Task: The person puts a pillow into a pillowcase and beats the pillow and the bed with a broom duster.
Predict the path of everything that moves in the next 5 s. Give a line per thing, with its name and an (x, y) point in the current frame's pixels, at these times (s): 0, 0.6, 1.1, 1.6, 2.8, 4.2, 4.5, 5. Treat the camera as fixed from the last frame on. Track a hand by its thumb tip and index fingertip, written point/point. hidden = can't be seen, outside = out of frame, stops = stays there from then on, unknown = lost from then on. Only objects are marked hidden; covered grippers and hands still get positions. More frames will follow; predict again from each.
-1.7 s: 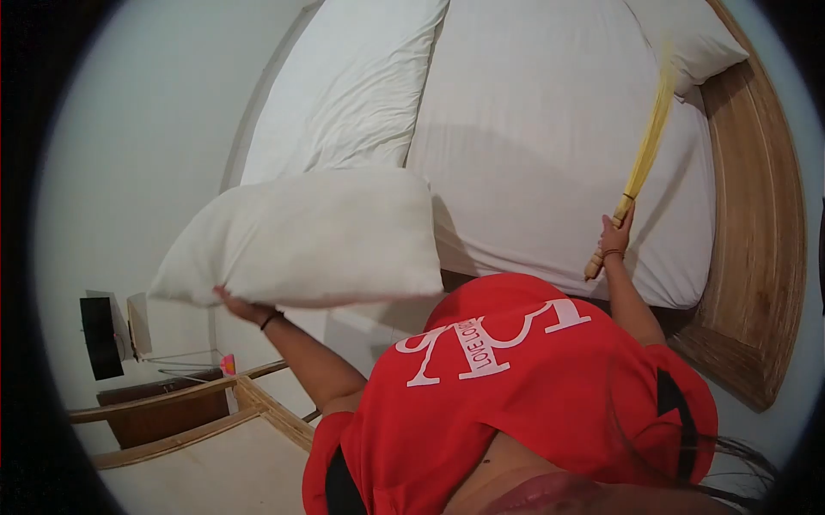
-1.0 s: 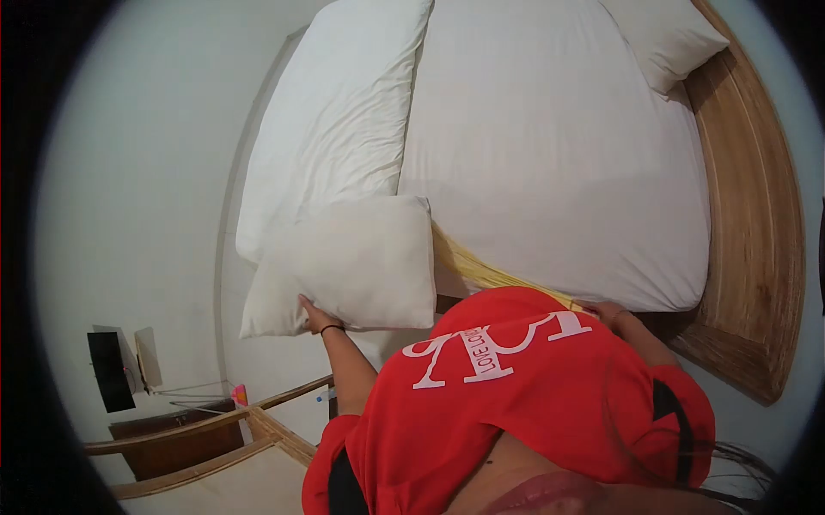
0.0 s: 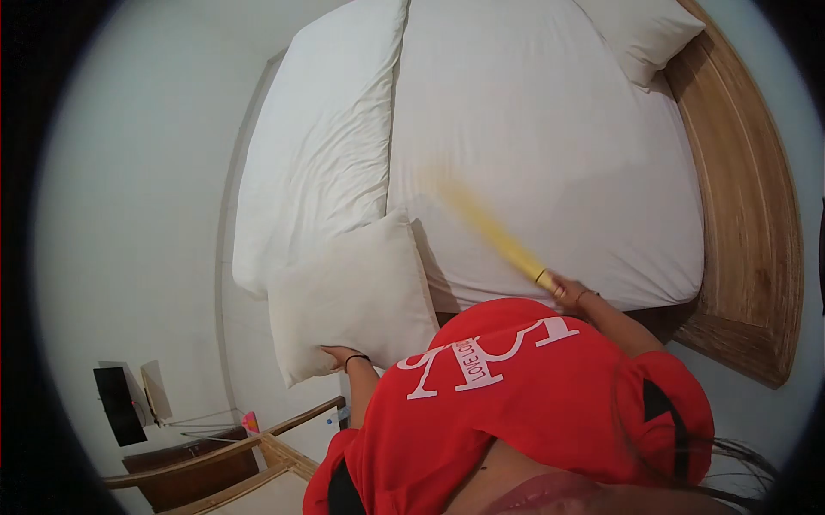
white pillow: (351, 299) (343, 296) (349, 282) hidden hidden (341, 297) (337, 308) (330, 305)
yellow broom duster: (500, 239) (470, 240) (589, 235) (583, 250) (511, 206) (608, 162) (489, 204) (477, 258)
left hand: (320, 341)/(332, 371) (396, 277)/(356, 255) (394, 273)/(360, 247) unknown
right hand: (560, 287)/(561, 265) (532, 283)/(527, 255) (554, 296)/(574, 289) (557, 326)/(577, 317) (576, 251)/(580, 234) (582, 215)/(596, 207) (518, 263)/(526, 236) (495, 337)/(508, 311)

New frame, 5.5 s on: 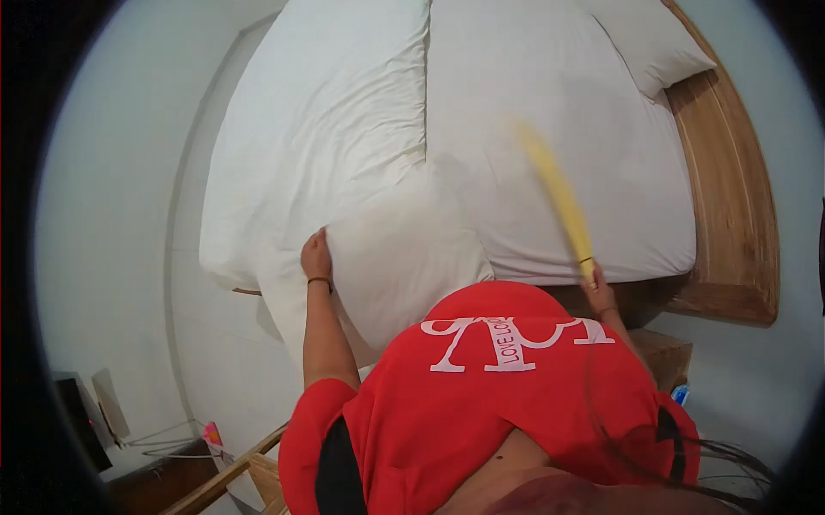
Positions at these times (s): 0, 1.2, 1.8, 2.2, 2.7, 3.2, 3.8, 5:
white pillow: (380, 264) (372, 238) (443, 215) (446, 218) (450, 222) (451, 246) (665, 123) (694, 149)
yellow broom duster: (565, 209) (570, 200) (610, 155) (575, 198) (603, 189) (603, 189) (603, 189) (586, 183)
left hand: (320, 230)/(324, 233) (294, 420)/(264, 385) (469, 251)/(460, 267) (469, 260)/(463, 275) (468, 270)/(460, 285) (452, 282)/(441, 297) (599, 216)/(595, 216) (538, 316)/(525, 317)
right hand: (585, 281)/(597, 260) (633, 245)/(627, 232) (639, 223)/(640, 207) (624, 247)/(620, 225) (596, 207)/(606, 159) (491, 233)/(478, 218) (766, 163)/(760, 155) (628, 245)/(628, 222)

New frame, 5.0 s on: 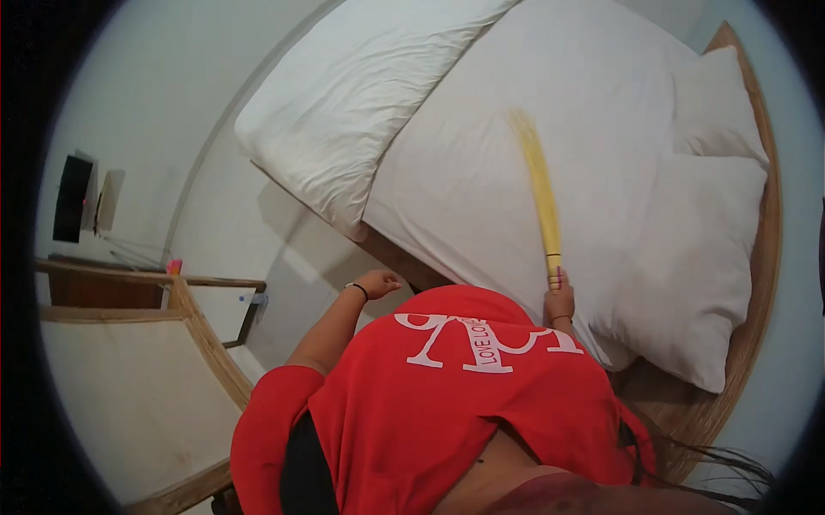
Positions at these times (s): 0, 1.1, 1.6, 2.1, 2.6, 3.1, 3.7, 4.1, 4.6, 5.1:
yellow broom duster: (545, 210) (349, 208) (334, 165) (300, 149) (334, 71) (280, 126) (306, 80) (301, 97) (303, 66) (250, 113)
left hand: (400, 287)/(394, 283) (283, 296)/(285, 297) (281, 288)/(284, 292) (280, 266)/(282, 271) (271, 211)/(272, 206) (261, 157)/(266, 140) (260, 168)/(265, 152) (263, 194)/(266, 187) (245, 204)/(248, 202) (214, 228)/(217, 229)
right hand: (549, 291)/(566, 270) (394, 244)/(399, 229) (365, 196)/(361, 173) (328, 156)/(323, 137) (325, 126)/(335, 107) (285, 145)/(293, 127) (279, 135)/(291, 117) (284, 153)/(295, 133) (278, 130)/(288, 117) (245, 148)/(251, 132)

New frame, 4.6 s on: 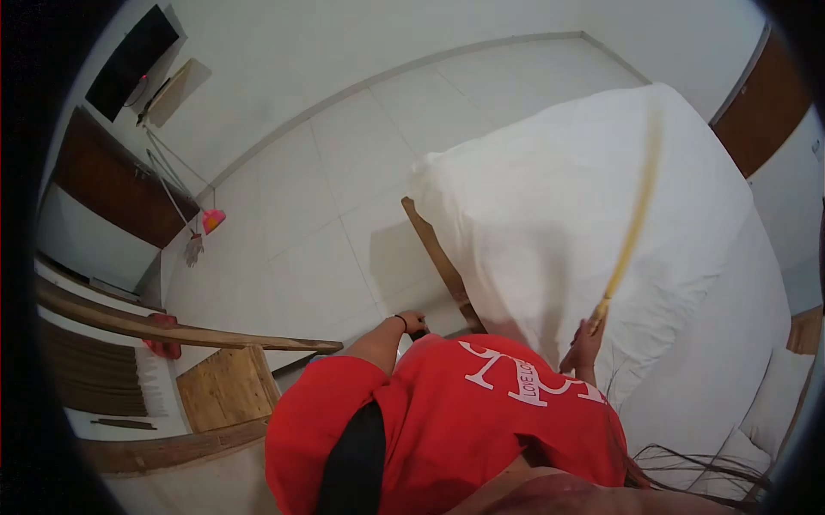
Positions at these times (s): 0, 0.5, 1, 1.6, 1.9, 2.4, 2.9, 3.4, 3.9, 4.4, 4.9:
yellow broom duster: (632, 238) (490, 193) (552, 186) (542, 193) (630, 380) (632, 440) (569, 448) (585, 256) (522, 206) (520, 172) (512, 87)
left hand: (427, 328)/(424, 316) (337, 299)/(334, 295) (351, 282)/(352, 274) (430, 210)/(443, 189) (445, 208)/(463, 190) (442, 206)/(461, 192) (442, 208)/(460, 194) (445, 209)/(462, 193) (447, 207)/(461, 192) (437, 198)/(448, 185) (347, 170)/(350, 168)
right hand: (581, 323)/(596, 309) (499, 283)/(517, 262) (516, 266)/(540, 256) (540, 263)/(546, 262) (593, 370)/(600, 387) (573, 422)/(580, 441) (541, 436)/(538, 453) (552, 317)/(576, 314) (537, 279)/(556, 265) (513, 242)/(533, 231) (472, 131)/(497, 126)

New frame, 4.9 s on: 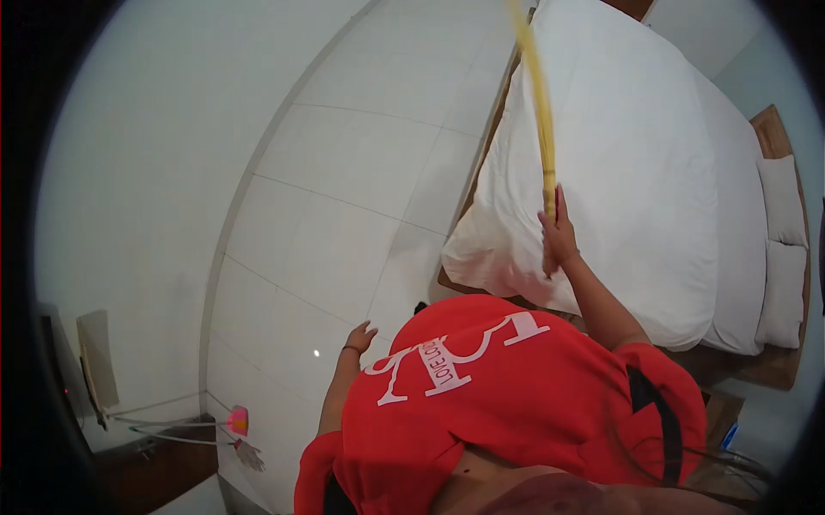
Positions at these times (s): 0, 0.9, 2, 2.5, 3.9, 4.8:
yellow broom duster: (544, 129) (504, 156) (588, 146) (599, 160) (606, 164) (566, 69)
left hand: (378, 329)/(370, 321) (334, 312)/(333, 308) (362, 143)/(362, 145) (415, 59)/(414, 60) (525, 53)/(523, 57) (527, 44)/(529, 37)
right hand: (542, 216)/(559, 190) (501, 195)/(514, 180) (547, 179)/(571, 187) (547, 180)/(572, 197) (547, 172)/(568, 189) (554, 98)/(569, 97)

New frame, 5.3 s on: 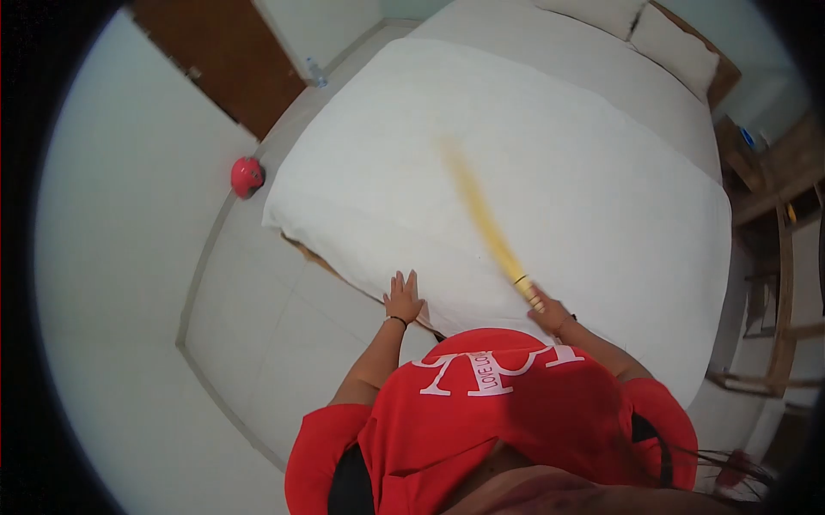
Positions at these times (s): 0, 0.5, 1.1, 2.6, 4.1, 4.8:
yellow broom duster: (490, 234) (608, 246) (649, 272) (604, 252) (415, 164) (385, 110)
left hand: (423, 304)/(411, 273) (410, 307)/(411, 272) (418, 299)/(409, 269) (471, 326)/(469, 316) (429, 198)/(452, 208) (361, 203)/(342, 191)
right hand: (536, 305)/(543, 279) (588, 302)/(604, 299) (618, 323)/(632, 319) (605, 328)/(619, 307) (480, 234)/(489, 209) (429, 142)/(424, 129)

